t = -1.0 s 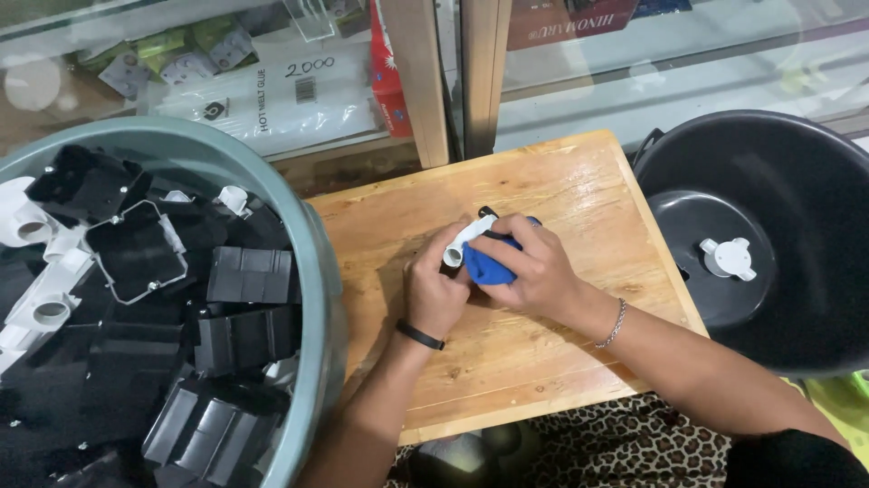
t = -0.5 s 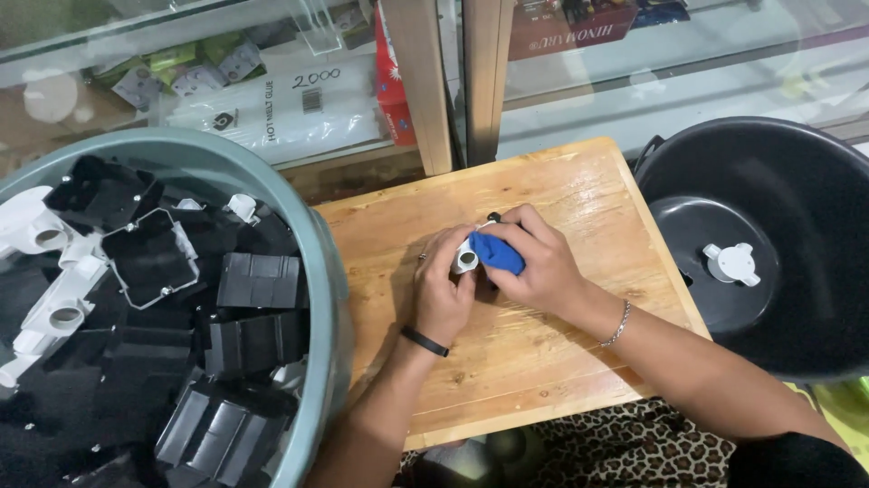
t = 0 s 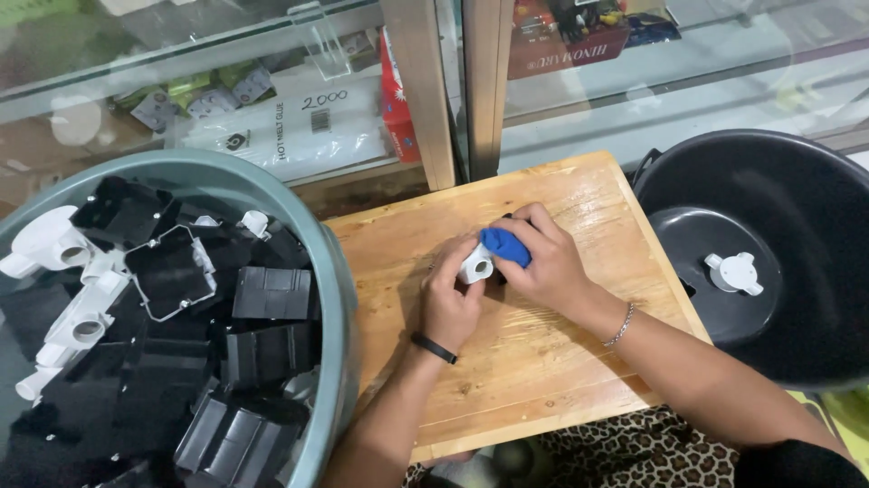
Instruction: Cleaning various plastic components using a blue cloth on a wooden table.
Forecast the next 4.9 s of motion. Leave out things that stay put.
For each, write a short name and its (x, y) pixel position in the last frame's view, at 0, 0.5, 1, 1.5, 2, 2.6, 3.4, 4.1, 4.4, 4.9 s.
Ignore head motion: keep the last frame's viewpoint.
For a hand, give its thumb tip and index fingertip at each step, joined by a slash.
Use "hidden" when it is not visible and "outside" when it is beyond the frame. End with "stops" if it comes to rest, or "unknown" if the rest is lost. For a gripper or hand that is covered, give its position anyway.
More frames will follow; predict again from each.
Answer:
blue cloth: (506, 247) (504, 248) (500, 257) (494, 267) (491, 275) (501, 262) (499, 255) (496, 261) (493, 265) (494, 251)
left hand: (477, 271)/(476, 241) (479, 271)/(481, 240) (475, 272)/(479, 242) (463, 271)/(470, 240) (460, 268)/(471, 240) (465, 266)/(469, 239) (466, 275)/(473, 245) (492, 291)/(471, 236) (486, 291)/(465, 231) (481, 289)/(469, 231)
right hand: (491, 251)/(493, 226) (495, 252)/(492, 225) (488, 258)/(484, 238) (483, 267)/(478, 248) (479, 277)/(473, 256) (488, 259)/(483, 242) (487, 258)/(483, 239) (485, 270)/(480, 250) (482, 273)/(478, 251) (490, 258)/(483, 236)

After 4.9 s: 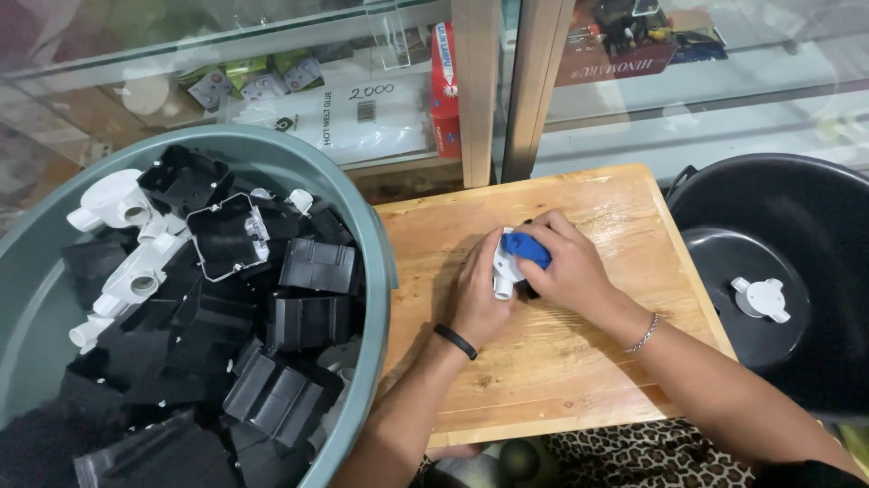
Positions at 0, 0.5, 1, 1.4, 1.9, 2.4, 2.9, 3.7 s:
white round junction box: (505, 264) (506, 266) (501, 269) (495, 250) (493, 248) (493, 260) (472, 238) (545, 256)
blue cloth: (527, 249) (527, 247) (521, 259) (509, 275) (509, 268) (517, 247) (534, 231) (598, 253)
left hand: (509, 287)/(503, 229) (510, 288)/(502, 224) (507, 290)/(502, 227) (505, 291)/(488, 223) (500, 284)/(491, 229) (511, 284)/(484, 228) (491, 250)/(446, 217) (560, 280)/(523, 232)
right hand: (520, 257)/(516, 235) (515, 257)/(513, 230) (508, 268)/(505, 237) (498, 286)/(492, 261) (497, 278)/(495, 252) (500, 269)/(510, 210) (519, 243)/(526, 206) (715, 278)/(766, 253)

